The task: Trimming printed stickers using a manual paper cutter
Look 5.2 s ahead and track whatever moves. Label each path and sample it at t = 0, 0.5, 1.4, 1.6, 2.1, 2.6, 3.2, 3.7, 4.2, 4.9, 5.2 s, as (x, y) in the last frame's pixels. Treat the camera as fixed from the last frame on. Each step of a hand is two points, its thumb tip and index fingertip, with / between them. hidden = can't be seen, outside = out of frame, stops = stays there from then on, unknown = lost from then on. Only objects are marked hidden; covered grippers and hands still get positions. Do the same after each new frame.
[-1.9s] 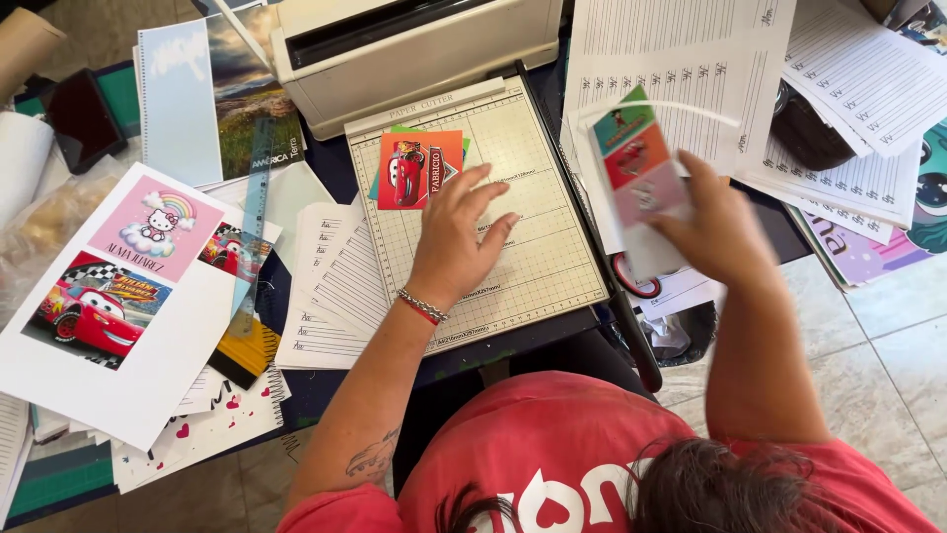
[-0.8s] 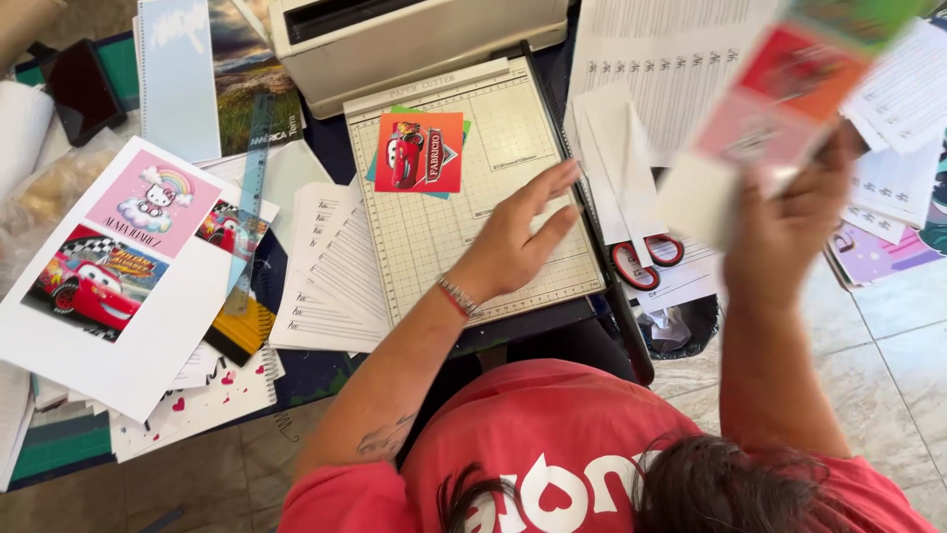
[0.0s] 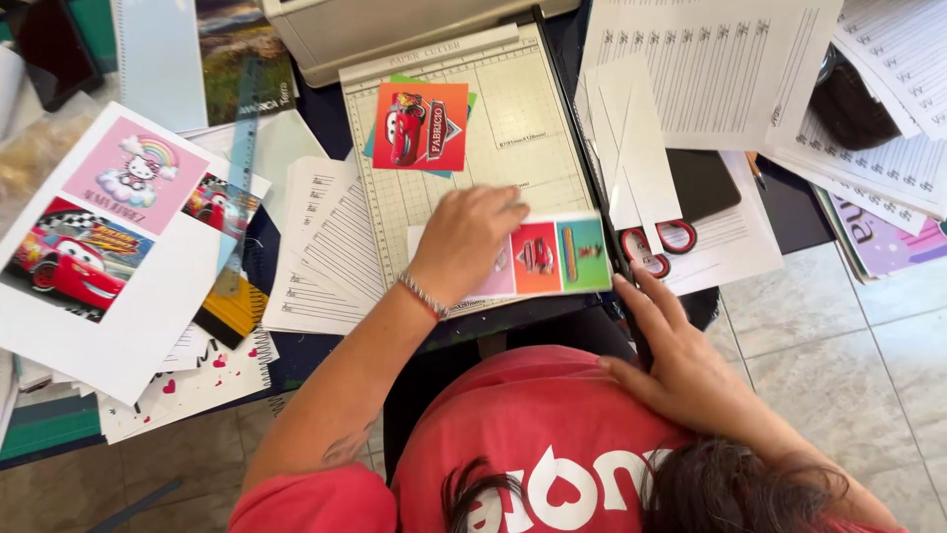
printed sticker strip: (511, 259) (532, 216) (539, 195) (538, 195) (540, 195) (533, 194) (536, 195) stops
paper cutter blade arm with black handle: (604, 222) (631, 216) (614, 223) (613, 225) (615, 224) (625, 204) (634, 193) (624, 214) (620, 215) stops
left hand: (514, 226)/(528, 215) (566, 221)/(559, 175) (578, 203)/(578, 158) (579, 201)/(579, 159) (579, 201)/(579, 158) (577, 158)/(573, 129) (504, 103)/(528, 49) (585, 195)/(580, 150) stops
right hand: (602, 370)/(615, 277) (650, 337)/(664, 264) (635, 339)/(642, 269) (639, 337)/(643, 269) (643, 336)/(643, 270) (676, 329)/(680, 257) (695, 306)/(693, 239) (655, 327)/(657, 266) (657, 329)/(653, 274) stops

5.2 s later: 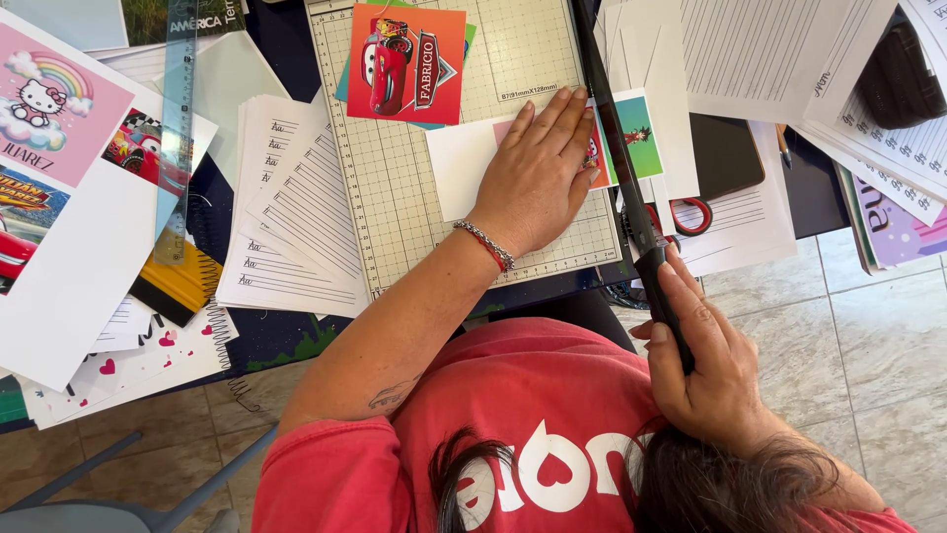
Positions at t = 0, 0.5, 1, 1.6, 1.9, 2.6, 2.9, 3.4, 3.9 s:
printed sticker strip: (545, 155) (545, 156) (544, 157) (542, 156) (542, 156) (521, 164) stops
left hand: (599, 167)/(593, 111) (600, 167)/(592, 112) (601, 168)/(593, 111) (599, 168)/(593, 110) (599, 171)/(591, 112) (599, 174)/(591, 112) (598, 171)/(594, 113) (600, 179)/(609, 146) (593, 174)/(588, 126)
right hand: (665, 328)/(665, 271) (664, 327)/(663, 272) (663, 326)/(662, 272) (662, 330)/(660, 272) (660, 331)/(660, 271) (641, 327)/(646, 273) (675, 325)/(677, 275) (678, 327)/(680, 273) (670, 325)/(664, 277)

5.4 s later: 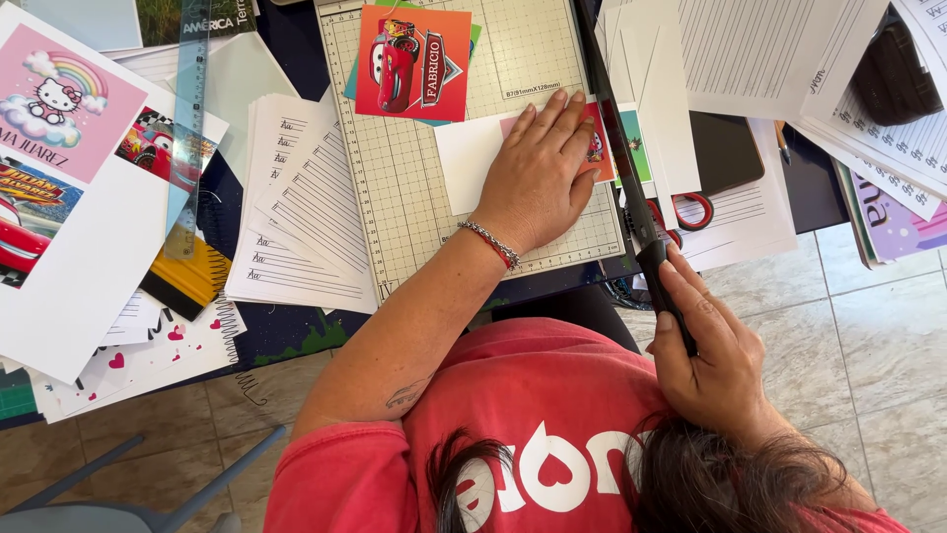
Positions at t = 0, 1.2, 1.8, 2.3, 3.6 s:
printed sticker strip: (528, 155) (526, 155) (559, 144) (571, 140) (569, 139)
left hand: (599, 169)/(592, 126) (594, 165)/(597, 125) (575, 175)/(574, 119) (588, 169)/(587, 116) (595, 158)/(593, 101)
right hand: (674, 315)/(667, 266) (676, 314)/(676, 271) (672, 318)/(683, 266) (668, 317)/(673, 267) (676, 320)/(687, 272)

